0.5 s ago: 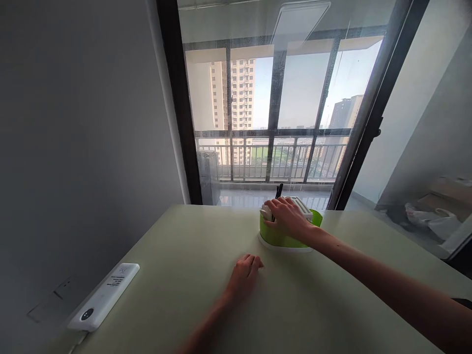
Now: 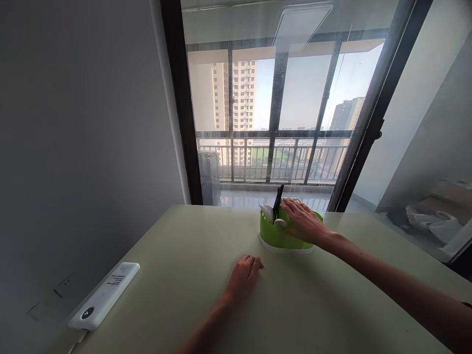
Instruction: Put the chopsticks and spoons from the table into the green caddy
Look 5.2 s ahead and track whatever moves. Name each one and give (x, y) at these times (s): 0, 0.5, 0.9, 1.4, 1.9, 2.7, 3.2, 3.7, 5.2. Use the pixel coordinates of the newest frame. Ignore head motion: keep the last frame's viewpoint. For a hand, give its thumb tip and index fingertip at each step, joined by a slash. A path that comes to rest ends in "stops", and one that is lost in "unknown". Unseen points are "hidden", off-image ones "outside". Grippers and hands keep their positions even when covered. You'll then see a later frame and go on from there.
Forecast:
green utensil caddy: (288, 230) (297, 229) (318, 227) (331, 225) (335, 223) stops
left hand: (258, 257)/(265, 271) (258, 257)/(264, 270) (257, 258)/(263, 271) (257, 258)/(263, 271) (260, 262)/(262, 271) (263, 275)/(266, 277) stops
right hand: (283, 228)/(278, 207) (296, 227)/(290, 203) (319, 224)/(314, 201) (330, 221)/(324, 204) (290, 275)/(283, 263) (295, 276)/(286, 266) stops

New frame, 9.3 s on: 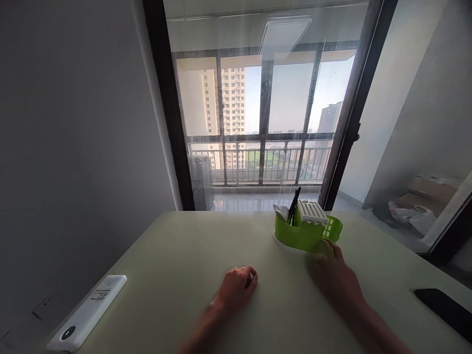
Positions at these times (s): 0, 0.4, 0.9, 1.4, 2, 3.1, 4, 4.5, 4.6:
green utensil caddy: (305, 231) (282, 244) (277, 252) stops
bunch of black chopsticks: (293, 208) (293, 208) (293, 208) (293, 208) (259, 222) (229, 199) (163, 293) (163, 299) (164, 300)
left hand: (254, 278)/(257, 280) (254, 276)/(257, 279) (245, 261)/(243, 274) (264, 206)/(257, 205) (270, 203)/(264, 207) (211, 182)/(211, 184) (186, 258)/(176, 257) (183, 269)/(177, 258) (186, 267)/(179, 256)
right hand: (318, 257)/(319, 241) (301, 279)/(297, 253) (302, 305)/(300, 275) (304, 318)/(297, 309) (304, 317)/(296, 314) (305, 316)/(298, 316) (306, 321)/(298, 317) stops

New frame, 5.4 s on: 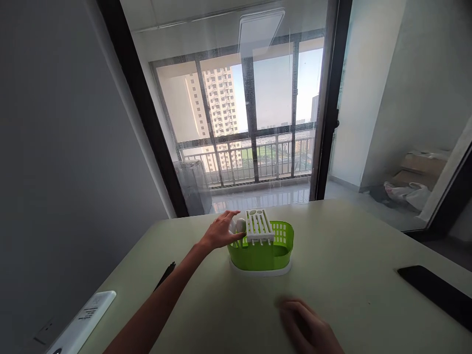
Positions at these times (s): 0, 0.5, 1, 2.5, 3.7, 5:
bunch of white spoons: (237, 228) (238, 229) (238, 230) (229, 216) (191, 269) (187, 302)
left hand: (246, 235)/(241, 213) (246, 234)/(244, 219) (246, 232)/(244, 225) (230, 193)/(228, 196) (203, 243)/(200, 245) (207, 267)/(203, 278)

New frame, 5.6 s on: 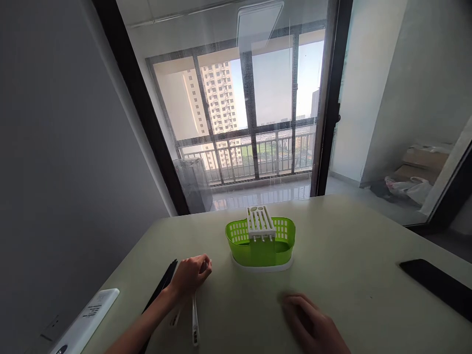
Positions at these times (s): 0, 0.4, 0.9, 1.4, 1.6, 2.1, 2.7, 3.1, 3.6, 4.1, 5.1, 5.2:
green utensil caddy: (261, 245) (261, 245) (261, 245) (231, 236) (203, 233) (187, 233) stops
left hand: (209, 263)/(207, 271) (206, 257)/(207, 255) (275, 252)/(271, 227) (234, 229)/(234, 219) (205, 224)/(205, 216) (208, 249)/(205, 230) (249, 333)/(250, 302) (250, 334)/(255, 308) (250, 334)/(255, 307) (251, 334)/(256, 308) stops

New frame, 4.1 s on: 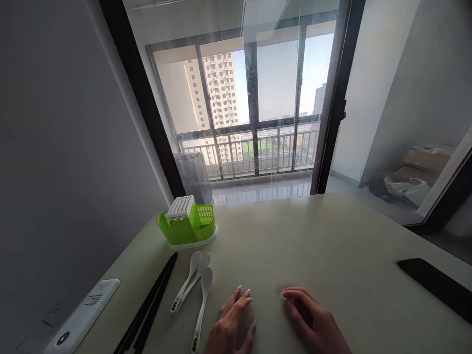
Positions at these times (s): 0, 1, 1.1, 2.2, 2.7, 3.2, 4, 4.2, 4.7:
left hand: (250, 326)/(255, 301) (248, 327)/(254, 303) (248, 327)/(253, 303) (250, 331)/(256, 309) (250, 331)/(256, 310) (250, 332)/(257, 310) (161, 299)/(151, 286) (157, 302)/(144, 290) (151, 303)/(146, 299)

